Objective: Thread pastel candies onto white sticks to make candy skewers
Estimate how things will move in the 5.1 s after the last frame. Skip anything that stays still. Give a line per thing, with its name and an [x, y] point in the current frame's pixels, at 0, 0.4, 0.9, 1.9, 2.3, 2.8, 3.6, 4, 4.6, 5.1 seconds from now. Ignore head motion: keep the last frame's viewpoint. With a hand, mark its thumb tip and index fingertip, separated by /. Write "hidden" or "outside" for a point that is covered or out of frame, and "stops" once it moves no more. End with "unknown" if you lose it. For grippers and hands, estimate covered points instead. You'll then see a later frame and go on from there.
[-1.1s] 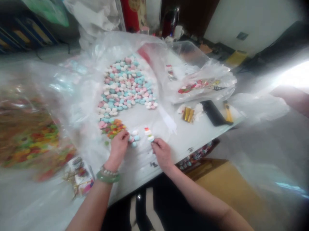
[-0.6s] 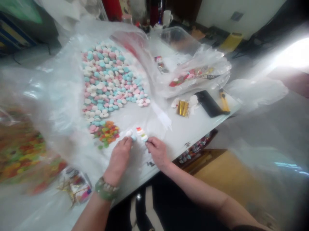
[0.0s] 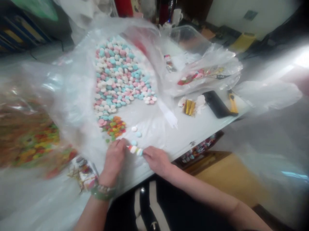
striped candy skewer: [135, 150] [136, 149] [132, 154] [135, 152] [135, 154] [135, 154] [135, 153] [133, 151] [120, 168] [31, 222]
pink pastel candy: [122, 140] [119, 141] [120, 148] [126, 147] [126, 148] [125, 148] [126, 147] [127, 146] hidden hidden
left hand: [123, 145]/[126, 141] [121, 144]/[121, 138] [121, 147]/[122, 143] [126, 145]/[128, 146] [125, 144]/[127, 142] [128, 147]/[129, 144] [126, 146]/[129, 142] [127, 145]/[130, 144] [112, 159]/[118, 157] outside/[29, 225]
right hand: [145, 154]/[143, 157] [145, 155]/[143, 159] [142, 159]/[141, 164] [145, 158]/[143, 163] [145, 159]/[143, 163] [145, 158]/[145, 163] [145, 159]/[144, 163] [140, 156]/[140, 161] [127, 177]/[130, 177] outside/[51, 225]

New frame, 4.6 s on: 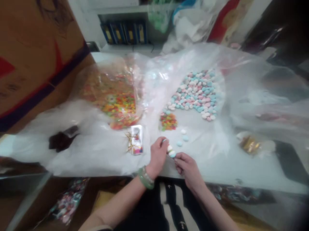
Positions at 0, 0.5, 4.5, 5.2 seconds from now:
striped candy skewer: [170, 150] [120, 143] hidden [118, 130]
left hand: [167, 140]/[168, 141] [104, 153]/[103, 145] [162, 148]/[165, 144] [188, 146]/[183, 144]
right hand: [175, 160]/[175, 162] [122, 156]/[124, 154] [228, 135]/[225, 132] [201, 148]/[200, 149]

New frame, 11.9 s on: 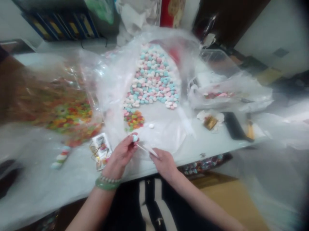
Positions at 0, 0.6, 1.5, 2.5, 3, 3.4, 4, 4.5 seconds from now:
white skewer stick: [144, 150] [148, 148] [150, 148] [161, 140] [161, 140] [154, 142] [154, 143] [151, 144]
blue pastel candy: [135, 138] [139, 139] hidden [158, 137] [157, 137] [151, 139] [150, 140] [147, 141]
bunch of white sticks: [152, 151] [154, 148] [150, 145] [167, 136] [167, 135] [161, 139] [161, 141] [156, 142]
left hand: [134, 137]/[135, 134] [137, 137]/[139, 135] [146, 143]/[150, 145] [134, 125]/[139, 123] [134, 131]/[135, 130] [127, 127]/[128, 130] [129, 133]/[129, 132] [143, 132]/[139, 136]
right hand: [151, 155]/[150, 159] [153, 152]/[150, 154] [152, 150]/[150, 154] [159, 141]/[161, 141] [161, 141]/[161, 142] [156, 146]/[155, 145] [156, 146]/[154, 145] [153, 147]/[150, 149]

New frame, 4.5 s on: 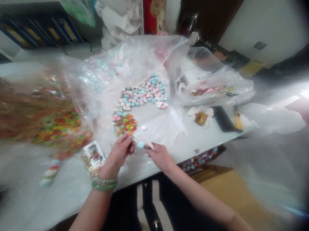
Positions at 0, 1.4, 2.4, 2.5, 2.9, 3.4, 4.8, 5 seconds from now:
white skewer stick: [144, 147] [147, 147] [163, 136] [163, 136] [165, 132] stops
blue pastel candy: [141, 145] [144, 145] [161, 134] [162, 134] [164, 130] [166, 131] [166, 129] [165, 129]
green gummy candy: [133, 138] [140, 143] [160, 130] [160, 131] [162, 127] [164, 128] [164, 125] [163, 126]
bunch of white sticks: [150, 145] [151, 146] [171, 132] [171, 132] [174, 131] [175, 132] [174, 130] [173, 129]
left hand: [135, 136]/[132, 141] [142, 143]/[138, 143] [145, 128]/[146, 127] [147, 124]/[147, 123] [163, 103]/[162, 106] [141, 125]/[140, 124] [143, 138]/[151, 135] [138, 138]/[146, 134]
right hand: [147, 151]/[145, 152] [149, 149]/[146, 151] [162, 138]/[164, 139] [163, 138]/[164, 139] [167, 135]/[167, 136] stops

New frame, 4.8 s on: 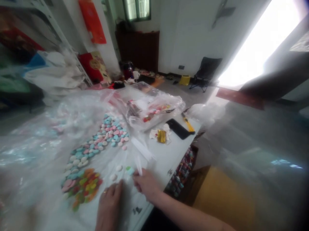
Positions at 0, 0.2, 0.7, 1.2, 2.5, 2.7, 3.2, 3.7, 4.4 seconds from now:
white skewer stick: [133, 174] [132, 174] [115, 216] [112, 216] [113, 207] [119, 199] stops
blue pastel candy: [131, 171] [130, 172] [114, 216] [112, 216] [113, 207] [119, 199] stops
green gummy candy: [128, 168] [127, 169] [109, 216] [107, 215] [109, 207] [115, 198] stops
white pastel candy: [113, 177] [113, 177] [74, 225] outside [98, 208] [102, 205] stops
bunch of white sticks: [140, 167] [138, 167] [123, 213] [122, 211] [120, 200] [125, 193] stops
left hand: [112, 195]/[122, 183] [107, 198]/[116, 186] [93, 208]/[95, 205] [90, 213]/[97, 207] unknown
right hand: [134, 179]/[134, 177] [134, 180]/[134, 178] [123, 215]/[122, 224] [120, 215]/[118, 225] [117, 209]/[116, 216] [124, 202]/[125, 207] [125, 202]/[125, 207] stops

